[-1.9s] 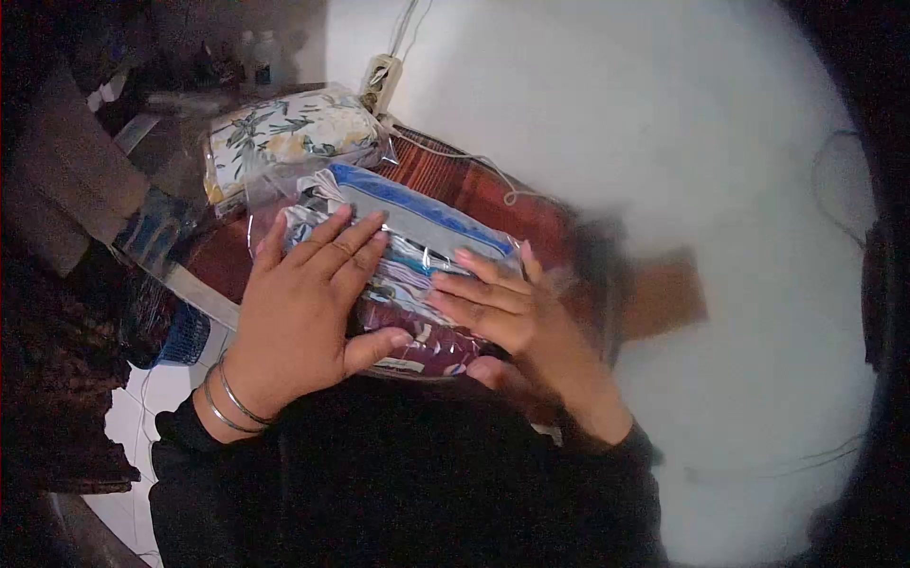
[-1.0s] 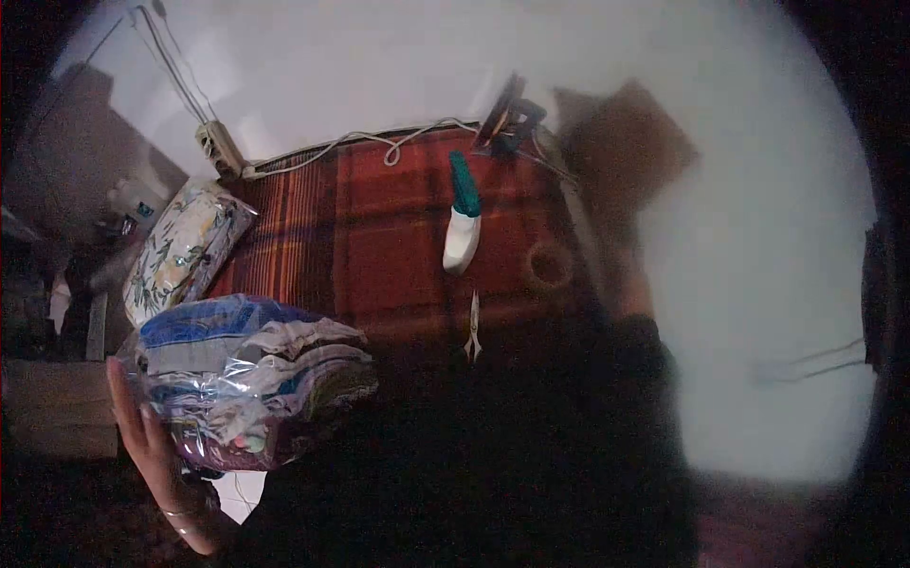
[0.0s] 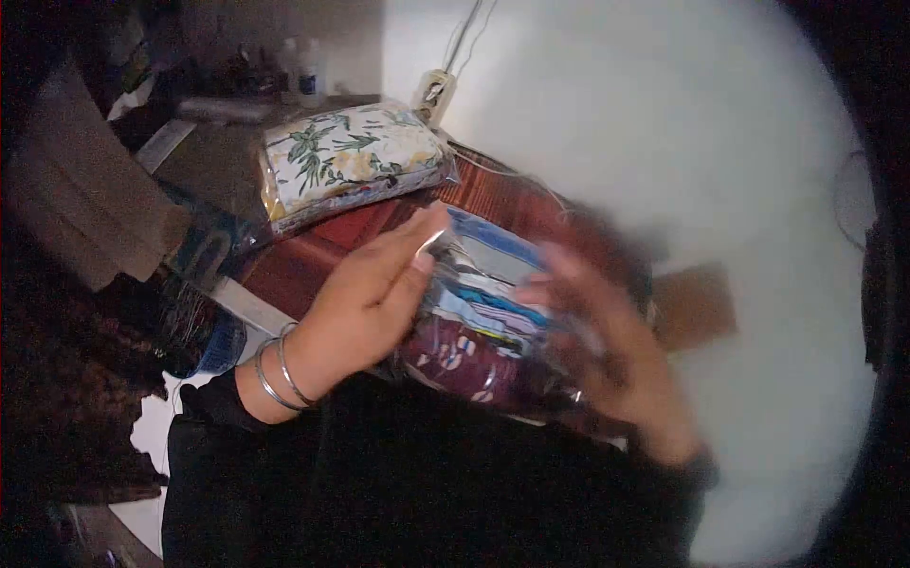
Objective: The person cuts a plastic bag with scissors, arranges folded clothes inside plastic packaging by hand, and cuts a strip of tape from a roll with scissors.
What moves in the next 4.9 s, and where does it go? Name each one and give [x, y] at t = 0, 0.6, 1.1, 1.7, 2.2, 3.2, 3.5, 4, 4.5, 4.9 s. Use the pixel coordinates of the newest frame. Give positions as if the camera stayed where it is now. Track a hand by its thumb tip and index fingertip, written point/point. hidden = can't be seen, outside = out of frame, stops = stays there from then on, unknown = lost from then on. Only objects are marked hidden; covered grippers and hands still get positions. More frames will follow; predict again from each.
clear bag of folded blue, grey and maroon clothes: [486, 310] [493, 316] [487, 312] [483, 309] [484, 304] [470, 293] [468, 302] [503, 329] [483, 270] [468, 272]
left hand: [427, 261]/[440, 221] [453, 331]/[459, 260] [441, 332]/[464, 228] [395, 346]/[447, 301] [396, 355]/[445, 294] [389, 345]/[431, 292] [388, 343]/[429, 283] [407, 324]/[424, 228] [428, 219]/[435, 220] [406, 232]/[426, 252]
right hand: [554, 346]/[551, 255] [484, 325]/[503, 219] [483, 340]/[492, 253] [491, 311]/[494, 297] [486, 282]/[502, 274] [492, 278]/[523, 216] [436, 351]/[480, 262] unknown

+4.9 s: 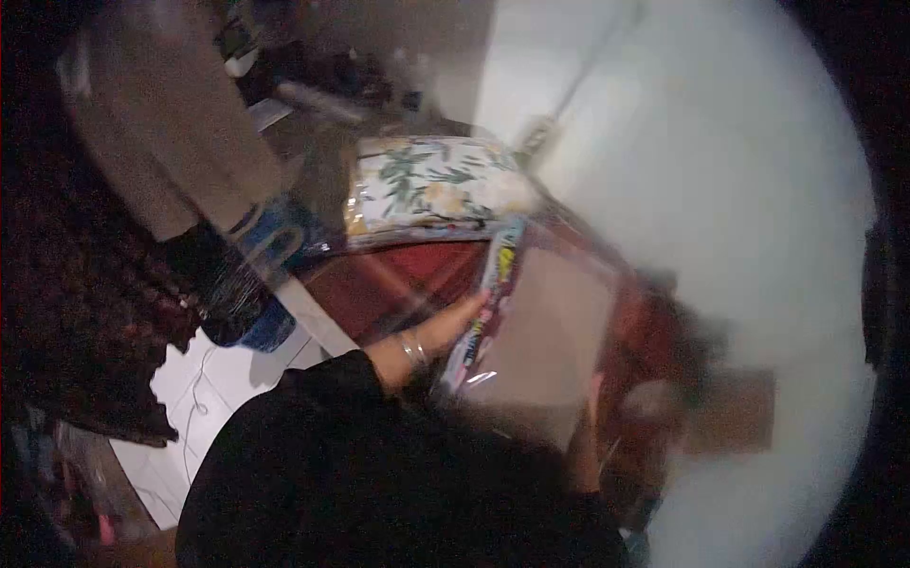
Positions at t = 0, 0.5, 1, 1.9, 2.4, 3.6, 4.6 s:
clear bag of folded blue, grey and maroon clothes: [533, 338] [387, 207] [271, 184] [294, 94] stops
clear bag of folded floral clothes: [434, 187] [434, 187] [434, 187] [438, 179] [439, 182] [425, 191] [421, 159]
roll of clear packing tape: [672, 452] [672, 452] [672, 452] [672, 452] [672, 452] [672, 452] [449, 241]
left hand: [483, 286]/[498, 309] [265, 148]/[300, 153] [203, 189]/[216, 195] [243, 199]/[249, 200] [296, 237]/[301, 235] [336, 189]/[350, 180] [355, 183]/[389, 156]

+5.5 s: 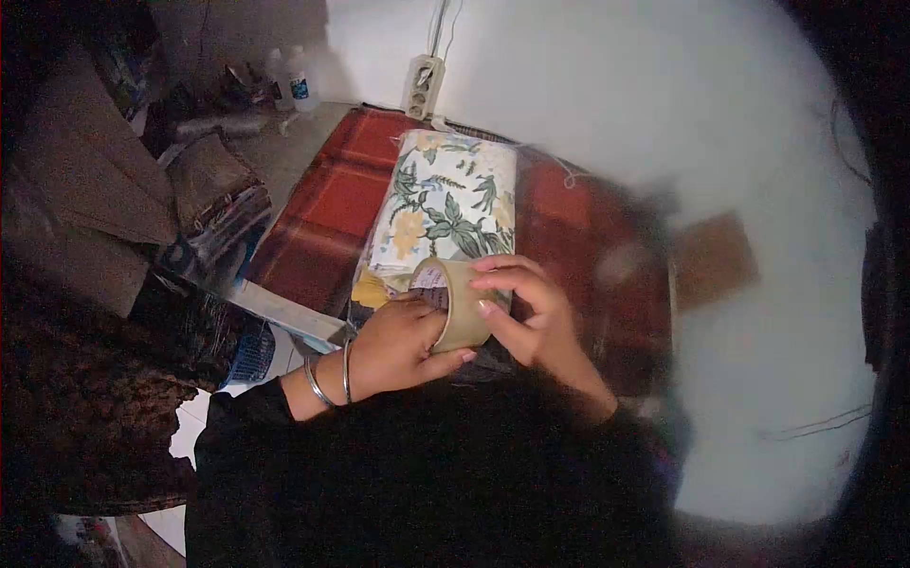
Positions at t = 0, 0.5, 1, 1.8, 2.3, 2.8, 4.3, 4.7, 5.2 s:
roll of clear packing tape: [451, 302] [466, 309] [474, 325] [400, 303] [336, 308] [541, 355] [621, 347] [583, 366] [583, 366]
metal scissors: [611, 337] [611, 337] [611, 337] [611, 337] [611, 337] [611, 337] [611, 337] [607, 341] [633, 371]
left hand: [468, 359]/[461, 329] [473, 353]/[465, 321] [465, 326]/[469, 313] [389, 319]/[408, 308] [305, 236]/[353, 246] [443, 201]/[539, 240] [587, 274]/[659, 282] [663, 277]/[662, 306] [651, 246]/[675, 316]
right hand: [487, 305]/[476, 284] [493, 312]/[500, 301] [487, 321]/[492, 292] [409, 315]/[409, 293] [340, 359]/[343, 325] [531, 365]/[532, 351] [625, 363]/[619, 353] [593, 356]/[604, 352] [637, 388]/[644, 380]

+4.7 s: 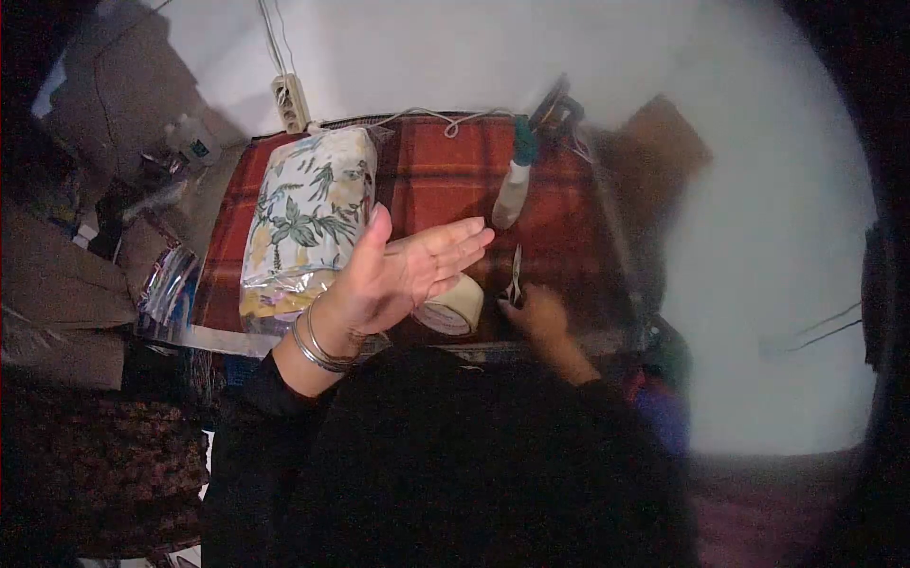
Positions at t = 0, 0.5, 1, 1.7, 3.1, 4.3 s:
metal scissors: [515, 281] [564, 307] [563, 300] [506, 291] [507, 301] [543, 307]
left hand: [356, 192]/[478, 221] [322, 170]/[470, 227] [313, 196]/[479, 267] [270, 227]/[445, 284] [220, 236]/[456, 250] [230, 220]/[452, 244]
right hand: [503, 303]/[522, 295] [577, 326]/[585, 314] [610, 349]/[619, 276] [567, 334]/[566, 274] [558, 333]/[562, 273] [584, 345]/[588, 271]

